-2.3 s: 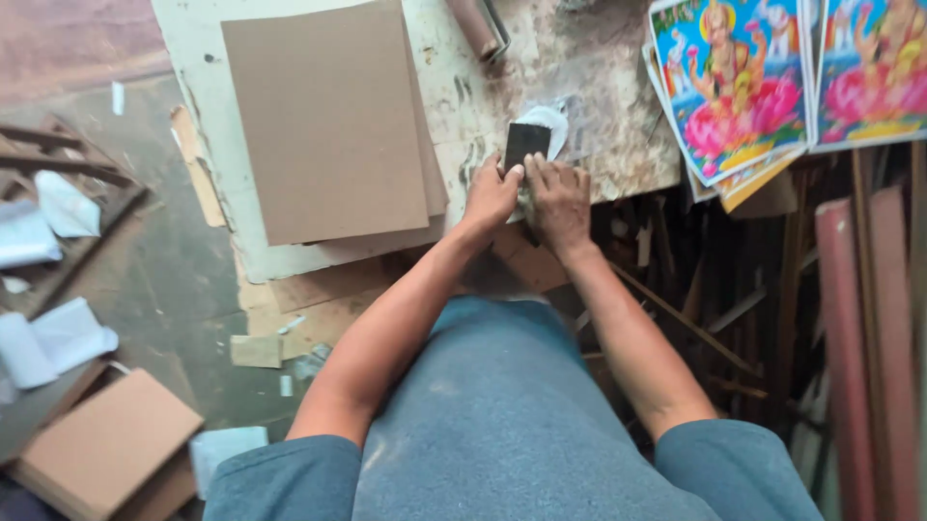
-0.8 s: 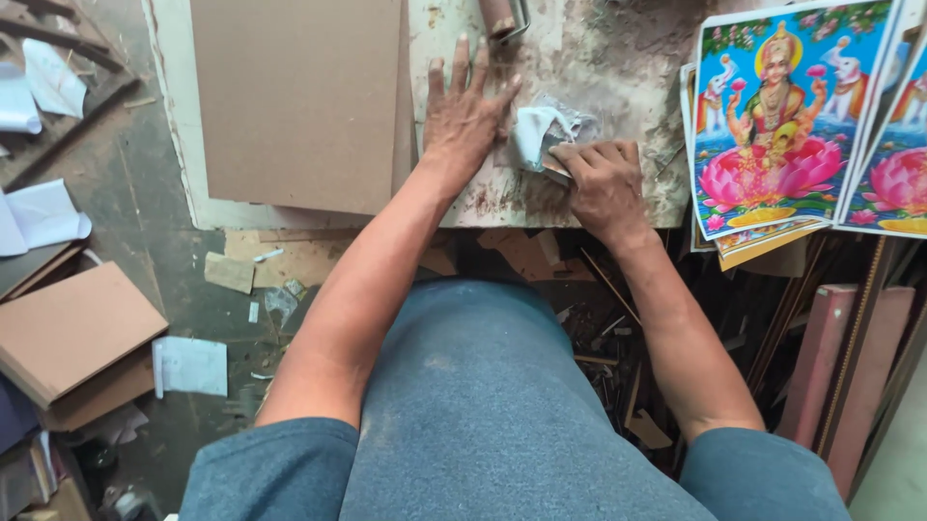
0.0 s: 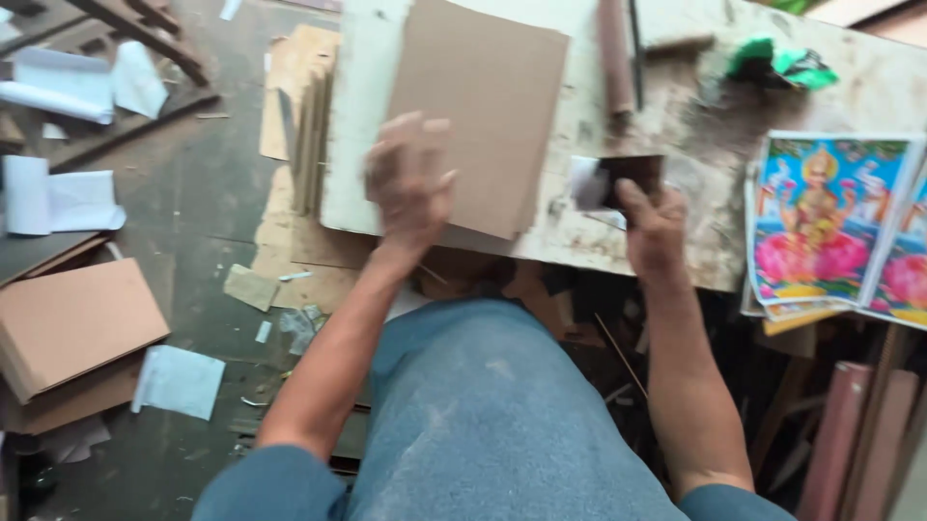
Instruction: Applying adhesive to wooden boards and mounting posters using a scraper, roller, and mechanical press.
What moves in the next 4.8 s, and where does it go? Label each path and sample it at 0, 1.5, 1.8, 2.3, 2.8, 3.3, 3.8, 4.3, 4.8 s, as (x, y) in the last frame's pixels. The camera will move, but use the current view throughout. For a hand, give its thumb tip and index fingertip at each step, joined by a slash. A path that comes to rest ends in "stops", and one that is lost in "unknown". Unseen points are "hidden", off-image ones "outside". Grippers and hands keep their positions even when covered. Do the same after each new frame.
dark metal scraper: (620, 181) (516, 193) (515, 58) (384, 126) (328, 184) (406, 45) (358, 188) (398, 126) (467, 63)
brown rectangular wooden board: (475, 116) (384, 99) (392, 94) (396, 101) (425, 105) (417, 106) (406, 100) (408, 101) (385, 113)
left hand: (457, 176)/(448, 131) (315, 182)/(342, 149) (295, 187)/(356, 148) (340, 176)/(393, 144) (366, 176)/(409, 157) (366, 180)/(418, 154) (357, 183)/(414, 152) (350, 175)/(408, 147) (334, 169)/(397, 134)
right hand: (621, 184)/(615, 170) (537, 182)/(527, 172) (518, 60)/(520, 68) (396, 146)/(376, 121) (349, 155)/(323, 139) (422, 113)/(417, 114) (384, 153)/(360, 138) (399, 150)/(373, 139) (477, 78)/(459, 61)

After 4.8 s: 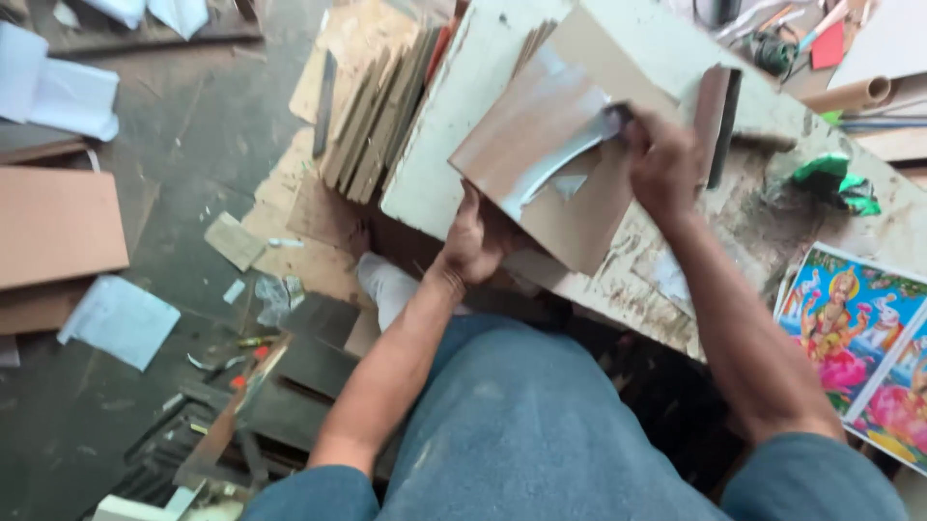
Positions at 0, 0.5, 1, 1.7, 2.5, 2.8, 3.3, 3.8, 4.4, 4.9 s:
dark metal scraper: (618, 119) (540, 173) (517, 268) (613, 157) (527, 253) (582, 183) (652, 94) (600, 273) (572, 119) (547, 119)
brown rectangular wooden board: (558, 148) (547, 133) (535, 132) (537, 124) (538, 115) (535, 133) (525, 179) (551, 173) (547, 153) (563, 150)
left hand: (462, 173)/(522, 157) (463, 168)/(521, 160) (472, 173)/(506, 171) (467, 176)/(510, 161) (470, 181)/(517, 166) (468, 182)/(511, 165) (430, 211)/(480, 201) (535, 206)/(548, 189) (430, 199)/(488, 178) (454, 200)/(519, 179)
right hand: (622, 136)/(612, 114) (580, 192)/(562, 171) (550, 248)/(540, 231) (625, 177)/(606, 164) (563, 252)/(541, 239) (603, 200)/(584, 183) (677, 93)/(680, 81) (631, 270)/(624, 244) (578, 136)/(572, 116) (547, 151)/(522, 123)

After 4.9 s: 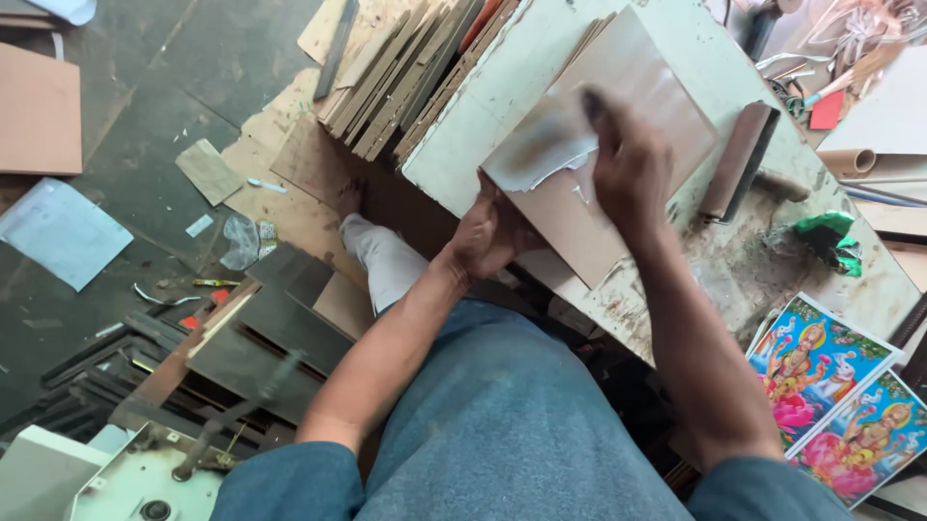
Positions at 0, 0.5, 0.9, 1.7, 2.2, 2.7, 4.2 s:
dark metal scraper: (595, 110) (561, 128) (593, 149) (603, 188) (543, 273) (572, 279) (694, 64)
brown rectangular wooden board: (597, 148) (606, 158) (606, 153) (596, 142) (591, 126) (597, 133) (599, 152)
left hand: (477, 172)/(544, 167) (485, 178)/(552, 177) (482, 177)/(548, 182) (486, 159)/(544, 159) (498, 165)/(540, 162) (500, 165)/(539, 161) (477, 170)/(538, 172)
right hand: (587, 143)/(571, 108) (584, 139)/(565, 116) (604, 166)/(598, 141) (600, 208)/(607, 181) (587, 262)/(572, 246) (607, 270)/(577, 257) (692, 73)/(692, 73)

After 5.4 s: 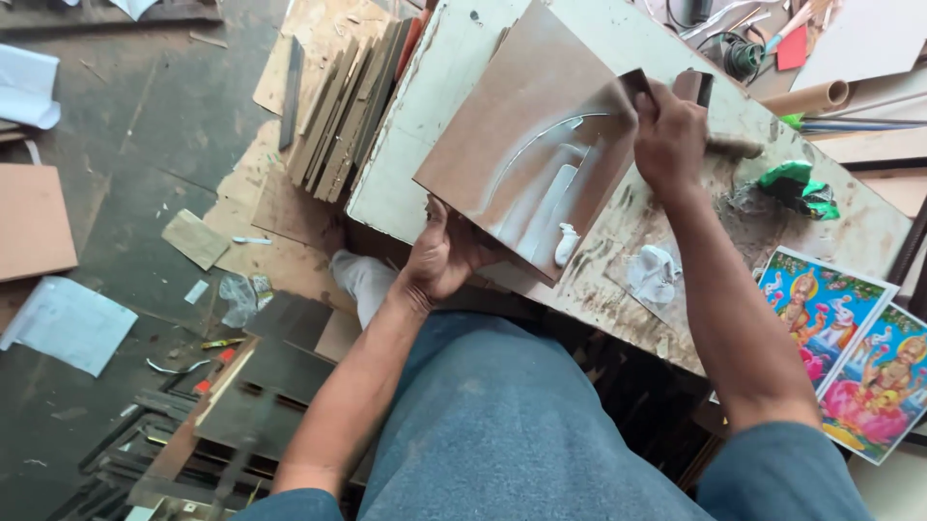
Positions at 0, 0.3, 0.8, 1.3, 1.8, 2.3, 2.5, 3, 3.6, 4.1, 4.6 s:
dark metal scraper: (636, 91) (481, 242) (487, 250) (520, 231) (603, 238) (646, 77) (558, 156) (603, 188) (616, 195) (620, 112) (620, 263)
brown rectangular wooden board: (532, 143) (533, 130) (531, 126) (535, 131) (532, 127) (533, 124) (546, 124) (532, 125) (525, 124) (522, 133) (528, 116)
left hand: (431, 193)/(489, 172) (432, 190)/(486, 172) (433, 190)/(484, 178) (437, 189)/(485, 171) (434, 180)/(484, 166) (454, 190)/(488, 168) (462, 189)/(496, 170) (447, 188)/(485, 173) (440, 189)/(480, 173) (449, 194)/(481, 178) (450, 188)/(483, 177)
right hand: (633, 99)/(622, 82) (524, 226)/(495, 216) (525, 231)/(506, 220) (557, 217)/(530, 205) (604, 239)/(592, 217) (650, 86)/(648, 70) (583, 166)/(571, 153) (606, 197)/(597, 174) (641, 196)/(640, 176) (629, 121)/(618, 108) (622, 278)/(618, 262)

